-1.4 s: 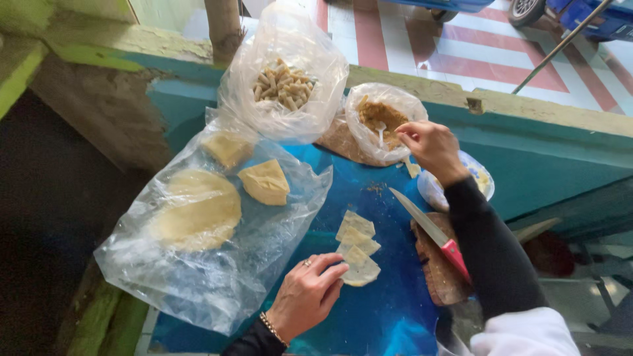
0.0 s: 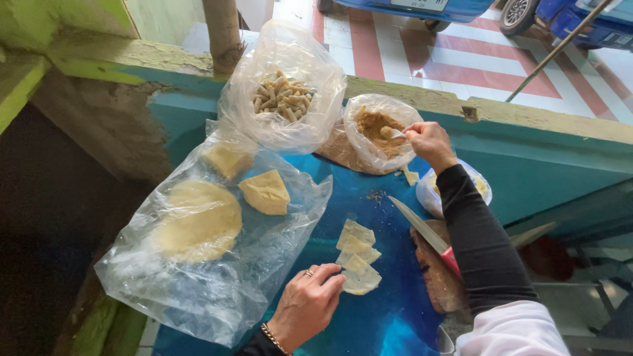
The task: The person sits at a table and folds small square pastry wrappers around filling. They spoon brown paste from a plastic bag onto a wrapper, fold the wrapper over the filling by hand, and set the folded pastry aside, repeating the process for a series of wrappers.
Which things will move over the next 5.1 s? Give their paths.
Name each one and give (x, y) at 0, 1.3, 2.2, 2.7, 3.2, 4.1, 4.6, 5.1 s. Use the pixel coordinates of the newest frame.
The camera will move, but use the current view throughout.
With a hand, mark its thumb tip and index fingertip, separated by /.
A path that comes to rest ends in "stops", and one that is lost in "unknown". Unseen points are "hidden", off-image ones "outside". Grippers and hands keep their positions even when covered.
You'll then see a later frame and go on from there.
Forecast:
small white plastic spoon: (395, 133) (372, 263) (374, 272) (398, 178) (380, 146) stops
left hand: (338, 291)/(340, 281) (355, 259)/(353, 242) (331, 283)/(327, 275) (338, 281)/(334, 278) (348, 284)/(349, 275) (347, 290)/(349, 285) (349, 275)/(349, 273) (351, 280)/(347, 277)
right hand: (407, 132)/(405, 133) (380, 263)/(375, 259) (389, 274)/(380, 266) (419, 180)/(413, 177) (378, 258)/(381, 256) (373, 279)/(376, 273) (361, 280)/(362, 272) (365, 276)/(360, 271)

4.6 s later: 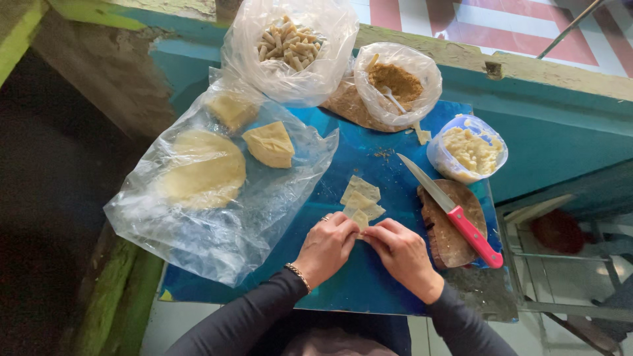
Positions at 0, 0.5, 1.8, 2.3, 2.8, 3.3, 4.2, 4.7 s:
thin pale pastry wrapper: (360, 226) (361, 226) (359, 225) (358, 221) (358, 218) (358, 217) (358, 212) (368, 179)
left hand: (355, 235)/(355, 232) (356, 239)/(352, 236) (355, 225)/(353, 225) (354, 220)/(352, 220) (355, 216)/(351, 216) (354, 220)/(351, 214) (352, 221)/(350, 202) (356, 216)/(354, 202)
right hand: (367, 240)/(368, 232) (371, 236)/(366, 231) (365, 232)/(366, 227) (365, 228)/(365, 221) (369, 224)/(365, 217) (367, 222)/(364, 216) (370, 218)/(365, 208) (373, 182)/(375, 177)

